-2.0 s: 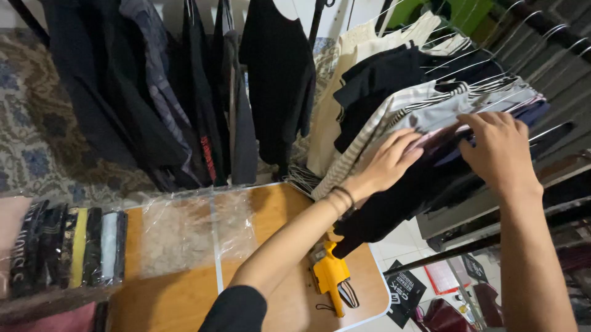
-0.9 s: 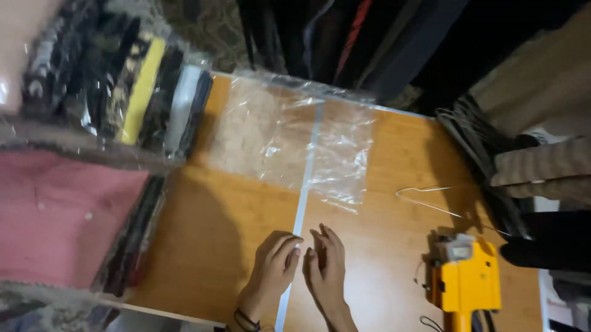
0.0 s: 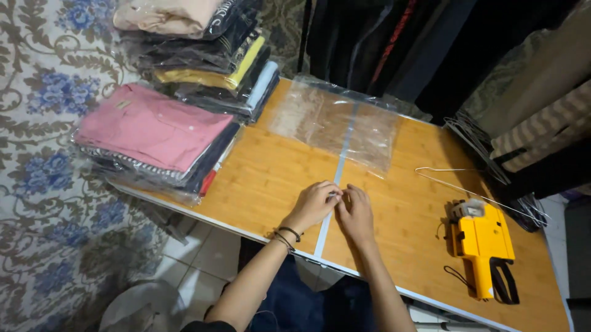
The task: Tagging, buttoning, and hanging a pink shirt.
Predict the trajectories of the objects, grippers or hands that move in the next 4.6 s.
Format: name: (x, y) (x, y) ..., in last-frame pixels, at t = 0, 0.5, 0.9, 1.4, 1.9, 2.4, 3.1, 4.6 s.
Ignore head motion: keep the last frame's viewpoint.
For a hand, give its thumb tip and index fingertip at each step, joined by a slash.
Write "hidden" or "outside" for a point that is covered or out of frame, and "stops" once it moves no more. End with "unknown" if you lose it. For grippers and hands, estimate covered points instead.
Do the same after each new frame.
pink button-up shirt: (151, 128) (151, 128) (151, 128) (151, 128) (142, 107) (217, 136) (339, 202) (342, 203)
clear plastic garment bag: (151, 129) (151, 129) (151, 129) (151, 129) (142, 109) (217, 137) (339, 204) (341, 205)
left hand: (339, 196)/(339, 194) (336, 195)/(338, 195) (336, 194)/(337, 194) (303, 190)/(303, 183) (186, 156)/(186, 144) (266, 186)/(269, 173) (291, 210)/(280, 184) (280, 193)/(278, 196)
right hand: (339, 199)/(344, 192) (339, 199)/(343, 193) (340, 202)/(344, 192) (334, 208)/(339, 194) (238, 169)/(234, 148) (269, 151)/(265, 151) (376, 220)/(375, 214) (383, 237)/(373, 228)

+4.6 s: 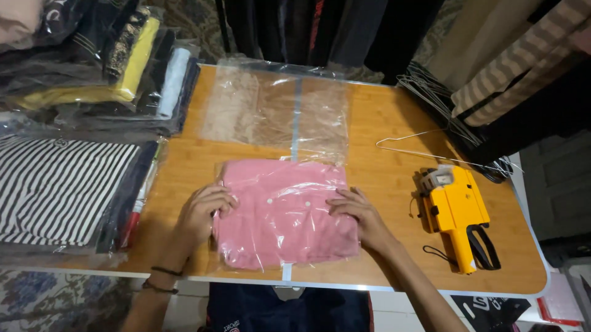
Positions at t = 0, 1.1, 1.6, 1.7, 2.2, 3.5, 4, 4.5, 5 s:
pink button-up shirt: (284, 212) (282, 217) (285, 222) (281, 225) (276, 218) (329, 220) (363, 216) stops
clear plastic garment bag: (284, 214) (284, 219) (285, 223) (281, 226) (276, 220) (261, 222) (213, 156) (250, 155) (274, 155)
left hand: (220, 208)/(216, 213) (221, 205)/(214, 189) (219, 198)/(221, 191) (220, 197)/(222, 193) (209, 191)/(208, 177) (175, 191)/(174, 179) (80, 70)/(75, 18) unknown
right hand: (346, 222)/(334, 215) (364, 232)/(366, 220) (340, 205)/(351, 203) (334, 210)/(345, 207) (337, 214)/(339, 188) (382, 211)/(386, 205) (407, 213)/(427, 197) (381, 128)/(353, 125) (366, 155)/(362, 152)

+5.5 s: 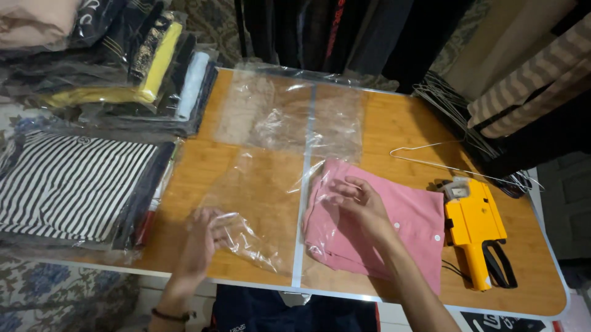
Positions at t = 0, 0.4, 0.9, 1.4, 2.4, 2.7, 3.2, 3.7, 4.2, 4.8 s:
clear plastic garment bag: (277, 210) (289, 214) (319, 227) (337, 236) (323, 207) (328, 209) (321, 208) (321, 210) (301, 229) (297, 232)
left hand: (202, 210)/(222, 213) (226, 253)/(240, 225) (272, 280)/(277, 258) (229, 194)/(230, 203) (220, 236)/(213, 229) (268, 244)/(267, 227) (307, 245)/(297, 214) (308, 248)/(294, 215) (286, 256)/(275, 225) (291, 217)/(270, 188)
right hand: (344, 199)/(345, 181) (356, 270)/(360, 258) (406, 253)/(407, 246) (448, 245)/(457, 237) (414, 259)/(419, 252) (438, 247)/(464, 231) (333, 253)/(345, 221) (348, 250)/(367, 224) (345, 241)/(350, 220) (315, 214)/(331, 186)

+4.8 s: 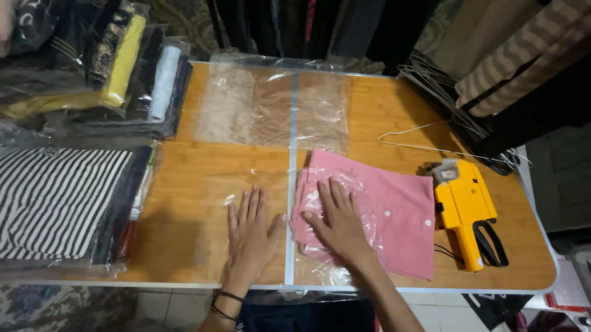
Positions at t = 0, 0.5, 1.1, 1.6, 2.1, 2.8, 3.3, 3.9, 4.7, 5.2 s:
clear plastic garment bag: (291, 232) (293, 233) (294, 233) (294, 233) (301, 233) (300, 237) (306, 237) (301, 220) (285, 91) (283, 101)
left hand: (284, 217)/(260, 189) (278, 212)/(258, 185) (266, 214)/(245, 188) (240, 209)/(227, 187) (204, 214)/(201, 206) (215, 235)/(202, 228) (219, 239)/(197, 215) (210, 223)/(195, 200) (202, 84)/(202, 68) (217, 86)/(206, 68)
right hand: (308, 213)/(323, 181) (345, 182)/(354, 160) (336, 189)/(357, 165) (395, 191)/(402, 181) (376, 218)/(380, 214) (382, 231)/(380, 227) (393, 232)/(393, 226) (404, 224)/(401, 223) (363, 100)/(361, 105) (358, 98)/(366, 91)

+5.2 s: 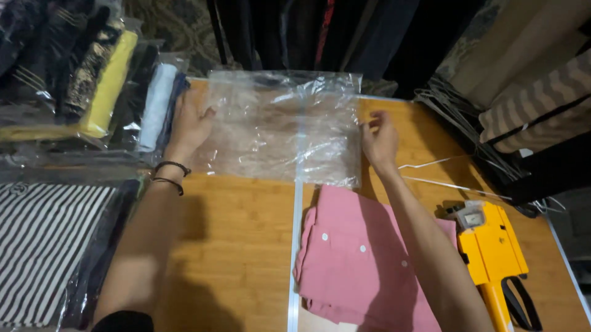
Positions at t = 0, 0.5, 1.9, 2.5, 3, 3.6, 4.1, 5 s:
pink button-up shirt: (371, 261) (376, 258) (249, 275) (308, 251) (302, 263) (281, 270) (280, 266) (294, 271)
left hand: (211, 110)/(199, 91) (325, 215)/(316, 188) (195, 224)/(198, 208) (436, 217)/(439, 193) (245, 268)/(227, 242) (233, 266)/(219, 234) (389, 253)/(391, 238) (228, 275)/(216, 241)
right hand: (364, 125)/(373, 118) (306, 280)/(325, 263) (205, 317)/(196, 312) (448, 288)/(445, 282) (432, 289)/(441, 283) (400, 298)/(418, 279) (457, 275)/(461, 271) (411, 281)/(413, 251)

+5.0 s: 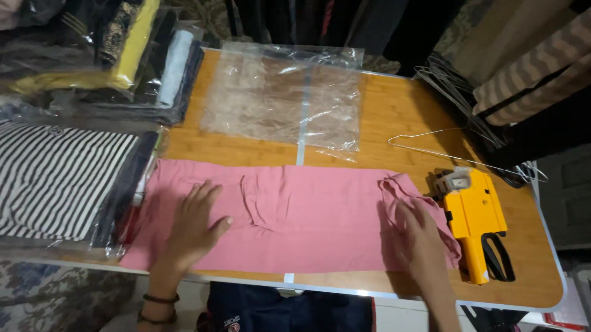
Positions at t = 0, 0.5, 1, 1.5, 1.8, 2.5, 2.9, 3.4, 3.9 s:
pink button-up shirt: (291, 219) (292, 218) (303, 206) (300, 177) (298, 174) (293, 180) (303, 206) (301, 201) (301, 201)
left hand: (231, 220)/(222, 189) (218, 206)/(214, 201) (206, 114)/(200, 108) (243, 35)/(240, 30) (255, 58)/(254, 45) (232, 191)/(228, 188) (224, 310)/(211, 307) (245, 228)/(246, 209) (263, 233)/(253, 201)
right hand: (396, 232)/(400, 206) (417, 195)/(429, 191) (431, 138)/(427, 149) (437, 122)/(436, 121) (423, 132)/(426, 127) (414, 208)/(413, 201) (441, 304)/(438, 298) (318, 246)/(314, 225) (372, 251)/(392, 223)

